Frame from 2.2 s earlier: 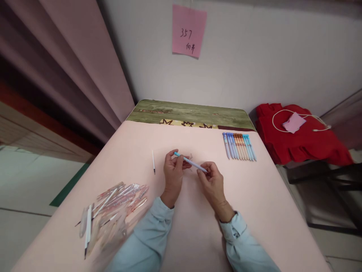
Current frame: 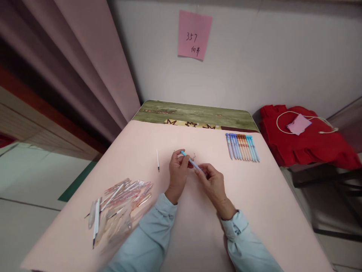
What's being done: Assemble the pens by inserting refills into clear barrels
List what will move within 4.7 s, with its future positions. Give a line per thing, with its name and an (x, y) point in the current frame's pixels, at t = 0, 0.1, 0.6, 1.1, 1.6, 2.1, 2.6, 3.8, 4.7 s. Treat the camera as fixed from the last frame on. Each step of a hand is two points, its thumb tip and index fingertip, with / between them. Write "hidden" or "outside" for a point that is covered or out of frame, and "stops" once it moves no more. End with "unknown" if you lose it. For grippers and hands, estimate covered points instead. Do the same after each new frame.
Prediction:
light blue pen: (192, 162) (192, 163) (189, 160) (187, 159) (202, 154) (197, 158) (193, 161) (194, 162) (190, 159)
small blue pen cap: hidden hidden hidden hidden (183, 162) (182, 155) (181, 153) (183, 156) (181, 149)
left hand: (190, 155)/(185, 151) (190, 155)/(185, 152) (188, 153)/(183, 151) (186, 152)/(180, 150) (181, 154)/(181, 156) (183, 154)/(181, 154) (180, 151)/(181, 148) (182, 152)/(183, 150) (176, 149)/(179, 142)
right hand: (197, 171)/(198, 170) (198, 171)/(198, 170) (214, 162)/(202, 165) (199, 169)/(199, 172) (207, 166)/(206, 164) (205, 167)/(204, 164) (204, 168)/(201, 165) (203, 169)/(200, 166) (200, 169)/(199, 169)

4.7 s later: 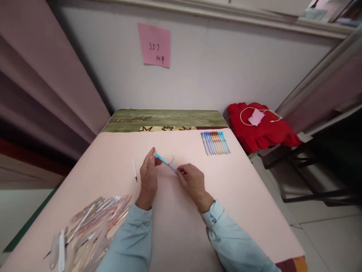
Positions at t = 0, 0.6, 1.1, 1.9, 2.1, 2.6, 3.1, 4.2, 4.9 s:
light blue pen: (168, 164) (231, 139) (227, 141) (229, 143) stops
white pen refill: (135, 170) (135, 170) (135, 170) (135, 170) (135, 170) (135, 170) (135, 170) hidden (160, 183)
left hand: (151, 156)/(155, 149) (152, 156)/(156, 154) (152, 155)/(155, 154) (128, 159)/(127, 155) (131, 165)/(134, 160) (151, 166)/(157, 160) (141, 163)/(144, 159) (153, 176)/(156, 172) (163, 181)/(162, 179)
right hand: (178, 171)/(178, 171) (236, 147)/(236, 149) (233, 145)/(233, 147) (224, 148)/(222, 150) (185, 169)/(186, 166) (171, 167)/(169, 159) (170, 168)/(169, 158) (174, 177)/(171, 179) (178, 177)/(179, 177)

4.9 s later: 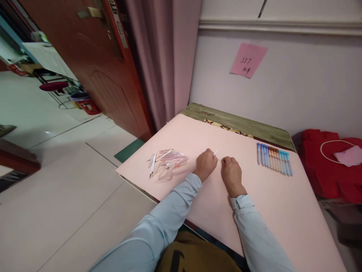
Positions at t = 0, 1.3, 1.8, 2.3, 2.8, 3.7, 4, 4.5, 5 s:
white pen refill: (215, 153) (209, 159) (209, 159) (204, 149) (196, 142) (195, 141) (194, 146) stops
left hand: (212, 156)/(211, 156) (156, 160)/(156, 163) (206, 163)/(206, 160) (201, 153)/(200, 154) (196, 148)/(195, 149) (196, 147)/(194, 147) (198, 146)/(195, 145) (155, 154)/(155, 147) (169, 156)/(172, 150)
right hand: (224, 161)/(223, 162) (226, 161)/(223, 160) (229, 166)/(231, 162) (216, 158)/(215, 156) (209, 152)/(206, 151) (226, 135)/(224, 135) (237, 136)/(234, 136) (187, 169)/(191, 151) (161, 179)/(169, 155)

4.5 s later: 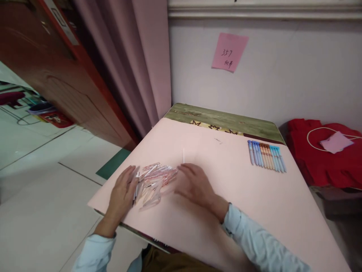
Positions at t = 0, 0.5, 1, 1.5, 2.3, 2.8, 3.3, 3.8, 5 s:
white pen refill: (184, 156) (184, 156) (184, 156) (184, 156) (213, 140) (211, 141) (209, 144) (213, 149) (213, 147)
pile of clear barrels and refills: (154, 183) (159, 180) (183, 168) (202, 158) (199, 155) stops
frosted gray pen grip section: hidden hidden hidden hidden hidden hidden hidden (177, 151) (158, 143)
left hand: (136, 178)/(137, 167) (154, 176)/(158, 166) (181, 165)/(184, 157) (201, 155)/(202, 150) (211, 173)/(212, 155) (208, 164)/(210, 157) (205, 163)/(203, 153) (170, 141)/(173, 140) (162, 145)/(156, 143)
right hand: (177, 192)/(179, 168) (147, 208)/(154, 175) (175, 186)/(180, 163) (195, 174)/(200, 153) (218, 147)/(217, 145) (215, 145)/(215, 147) (216, 149)/(214, 150) (222, 157)/(219, 158) (220, 157)/(218, 159)

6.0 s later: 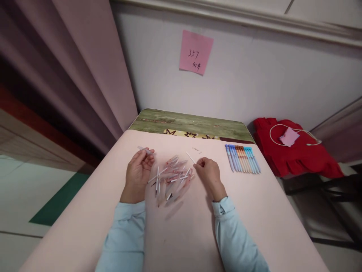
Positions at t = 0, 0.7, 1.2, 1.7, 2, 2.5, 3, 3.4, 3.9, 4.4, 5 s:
white pen refill: (191, 159) (216, 141) (205, 147) (201, 149) (192, 160) (141, 147) (141, 147) (164, 152) (174, 156) (187, 161) (186, 162)
frosted gray pen grip section: (145, 150) (181, 162) (192, 169) (191, 167) (190, 165) (146, 154) (146, 155) (166, 159) (173, 163) (179, 165) (179, 166)
clear pen barrel: hidden hidden hidden hidden hidden hidden hidden (184, 163) (192, 158) (204, 154) (202, 156)
left hand: (147, 150)/(148, 151) (183, 161)/(184, 159) (196, 172)/(196, 171) (195, 172)/(196, 169) (194, 170)/(194, 167) (150, 152)/(148, 149) (151, 152)/(146, 146) (170, 157)/(168, 153) (180, 163)/(178, 158) (186, 167)/(185, 162) (187, 169)/(186, 164)
right hand: (197, 165)/(198, 168) (209, 151)/(208, 151) (201, 155)/(200, 154) (197, 159)/(195, 158) (195, 162)/(192, 158) (200, 167)/(199, 169) (196, 164)/(194, 165) (187, 166)/(183, 161) (197, 161)/(197, 160) (214, 151)/(212, 149) (213, 151)/(211, 150)

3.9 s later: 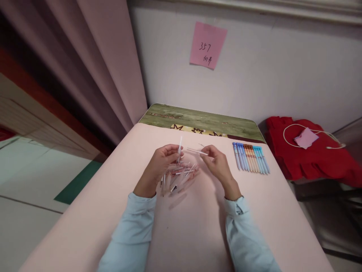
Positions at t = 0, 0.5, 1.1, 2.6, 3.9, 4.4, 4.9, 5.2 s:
white pen refill: (180, 147) (192, 154) (191, 155) (196, 156) (208, 159) (207, 158) (197, 154) (191, 150)
frosted gray pen grip section: (179, 155) (184, 157) (185, 158) (191, 160) (205, 170) (203, 172) (199, 164) (191, 156)
clear pen barrel: (197, 152) (210, 148) (208, 149) (205, 150) (211, 146) (212, 144) (218, 145) (203, 148)
left hand: (185, 155)/(184, 150) (191, 159)/(190, 155) (192, 161)/(191, 157) (199, 160)/(199, 158) (211, 165)/(209, 164) (210, 166)/(207, 165) (202, 160)/(200, 158) (201, 156)/(198, 149)
right hand: (202, 155)/(202, 154) (220, 145)/(218, 144) (218, 146)/(217, 144) (215, 144)/(211, 144) (209, 150)/(209, 153) (212, 146)/(207, 143) (217, 144)/(217, 143) (205, 147)/(205, 146)

